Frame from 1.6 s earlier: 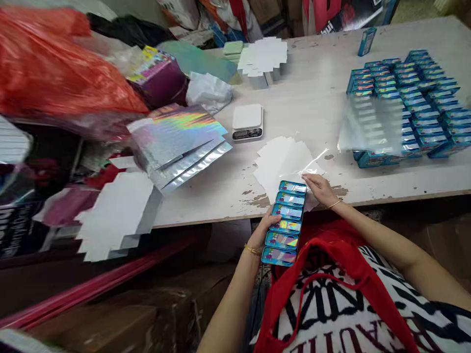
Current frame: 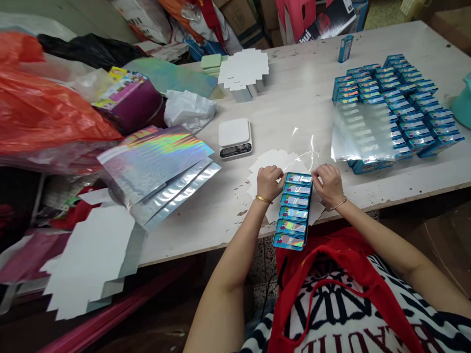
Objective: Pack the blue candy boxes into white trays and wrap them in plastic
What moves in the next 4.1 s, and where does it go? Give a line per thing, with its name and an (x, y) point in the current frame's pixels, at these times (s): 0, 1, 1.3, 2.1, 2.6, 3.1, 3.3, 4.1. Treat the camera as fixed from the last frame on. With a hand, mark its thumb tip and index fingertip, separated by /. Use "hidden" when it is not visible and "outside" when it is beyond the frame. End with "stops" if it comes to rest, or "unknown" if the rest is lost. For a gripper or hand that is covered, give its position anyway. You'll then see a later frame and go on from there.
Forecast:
tray filled with blue candy boxes: (294, 211) (294, 211) (294, 211) (291, 218) (295, 214) (316, 178) (316, 177) (317, 197)
clear plastic sleeve: (298, 157) (306, 160) (299, 160) (301, 199) (293, 209) (311, 177) (311, 176) (312, 196)
left hand: (284, 174)/(282, 180) (283, 187)/(283, 193) (281, 192)/(281, 197) (275, 223)/(272, 231) unknown
right hand: (313, 173)/(313, 177) (313, 191)/(317, 187) (316, 190)/(317, 196) (312, 225)/(313, 234) (325, 210)/(328, 217) (350, 177)/(352, 184) (352, 173)/(354, 183) (361, 182)/(356, 193)

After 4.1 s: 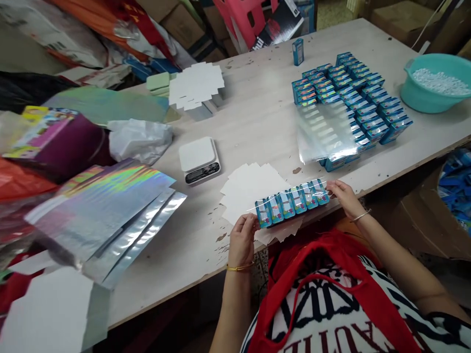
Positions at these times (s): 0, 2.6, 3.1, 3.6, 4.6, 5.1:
tray filled with blue candy boxes: (292, 203) (296, 330) (283, 347) (283, 347) hidden hidden
clear plastic sleeve: (292, 201) (296, 326) (282, 346) (282, 346) hidden hidden
white and teal foldable cardboard tray: (261, 196) hidden hidden hidden (259, 222) (270, 213)
left hand: (252, 214)/(256, 218) outside unknown
right hand: (328, 181)/(329, 191) outside/(276, 344) outside outside (309, 223)/(302, 212) (304, 217)/(305, 218)

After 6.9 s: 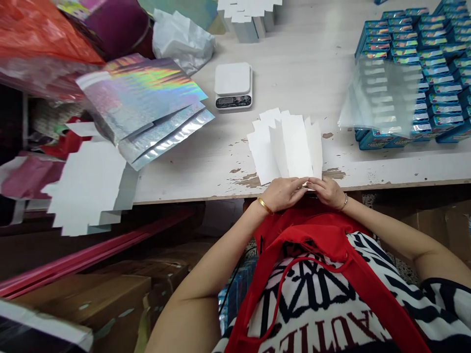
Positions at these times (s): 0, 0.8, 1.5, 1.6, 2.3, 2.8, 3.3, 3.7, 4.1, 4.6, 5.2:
white and teal foldable cardboard tray: (297, 152) (295, 151) (294, 151) (295, 150) (294, 158) (297, 172) (299, 174) (300, 174) (300, 169) (307, 166) (307, 165)
right hand: (314, 188)/(304, 183) (313, 184)/(302, 172) (313, 182)/(306, 171) (313, 183)/(319, 160) (319, 161)/(313, 149) (319, 173)/(312, 162) (321, 163)/(317, 162) (320, 160)/(317, 161) (323, 152)/(317, 152) (323, 177)/(316, 168) (320, 177)/(322, 173)

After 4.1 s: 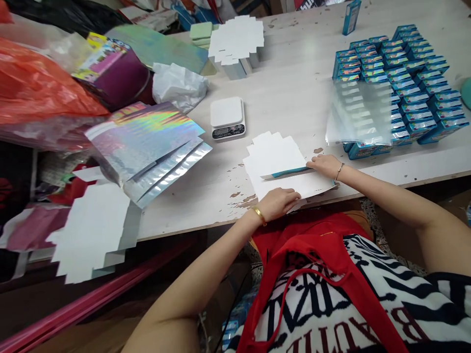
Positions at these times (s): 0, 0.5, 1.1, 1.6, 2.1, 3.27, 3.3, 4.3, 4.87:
white and teal foldable cardboard tray: (296, 184) (302, 181) (303, 180) (304, 180) (309, 186) (315, 174) stops
left hand: (297, 200)/(299, 197) (300, 195)/(300, 184) (297, 191)/(295, 189) (299, 193)/(297, 191) (303, 181)/(310, 171) (315, 199)/(318, 195) (315, 200)/(320, 192) (319, 197)/(315, 200) (321, 203)/(315, 203)
right hand: (316, 165)/(310, 166) (319, 189)/(311, 181) (316, 189)/(317, 185) (317, 191)/(319, 188) (322, 190)/(311, 179) (329, 208)/(319, 195) (328, 205)/(318, 195) (320, 199)/(323, 198) (324, 195)/(324, 183)

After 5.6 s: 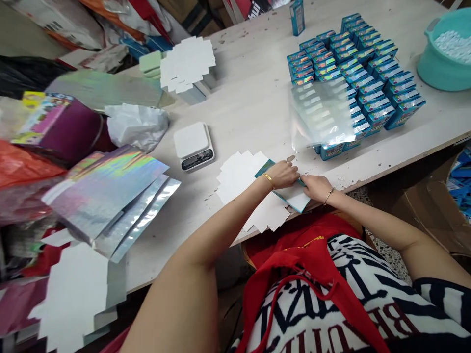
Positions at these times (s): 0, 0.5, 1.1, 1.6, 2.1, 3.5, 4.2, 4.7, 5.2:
white and teal foldable cardboard tray: (287, 188) (291, 190) (304, 187) (302, 178) (302, 185) (305, 187) (304, 180) (303, 184) (302, 180)
stack of clear plastic sleeves: (322, 114) (322, 114) (323, 111) (264, 121) (271, 113) stops
bunch of three blue candy boxes: hidden hidden (327, 144) (327, 144) (327, 144) (317, 139) (307, 151) stops
bunch of three blue candy boxes: hidden hidden hidden (322, 115) (322, 115) (322, 115) (322, 115) (322, 124) (322, 92)
left hand: (294, 180)/(293, 180) (302, 176)/(302, 174) (294, 123)/(290, 126) (253, 138)/(242, 133) (333, 153)/(319, 124) (315, 161)/(299, 111) (310, 157)/(302, 120) (323, 140)/(320, 111) (322, 130)/(299, 63)
right hand: (307, 187)/(304, 184) (309, 186)/(305, 185) (325, 191)/(319, 181) (319, 186)/(316, 169) (310, 188)/(314, 171) (317, 189)/(315, 171) (318, 185)/(316, 167) (318, 185)/(315, 169) (315, 181)/(316, 166)

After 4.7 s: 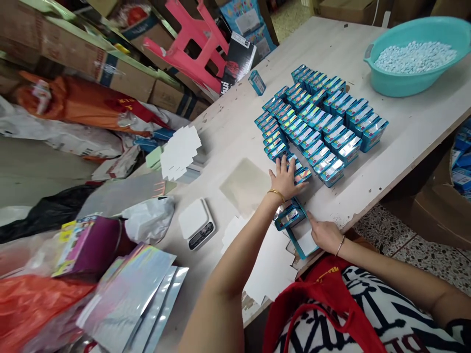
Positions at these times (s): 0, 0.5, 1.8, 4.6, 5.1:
white and teal foldable cardboard tray: (300, 233) (298, 229) (292, 223) hidden (228, 306)
bunch of three blue candy boxes: (289, 215) (289, 215) (289, 215) hidden (186, 306)
bunch of three blue candy boxes: (297, 172) (271, 176) (293, 241) hidden (231, 347)
clear plastic sleeve: hidden hidden hidden (317, 212) (256, 205)
left hand: (305, 183)/(293, 157) (290, 197)/(246, 153) (304, 249)/(299, 225) unknown
right hand: (315, 229)/(308, 211) (310, 227)/(308, 209) (315, 234)/(305, 220) (315, 222)/(315, 224) (263, 244)/(261, 247)

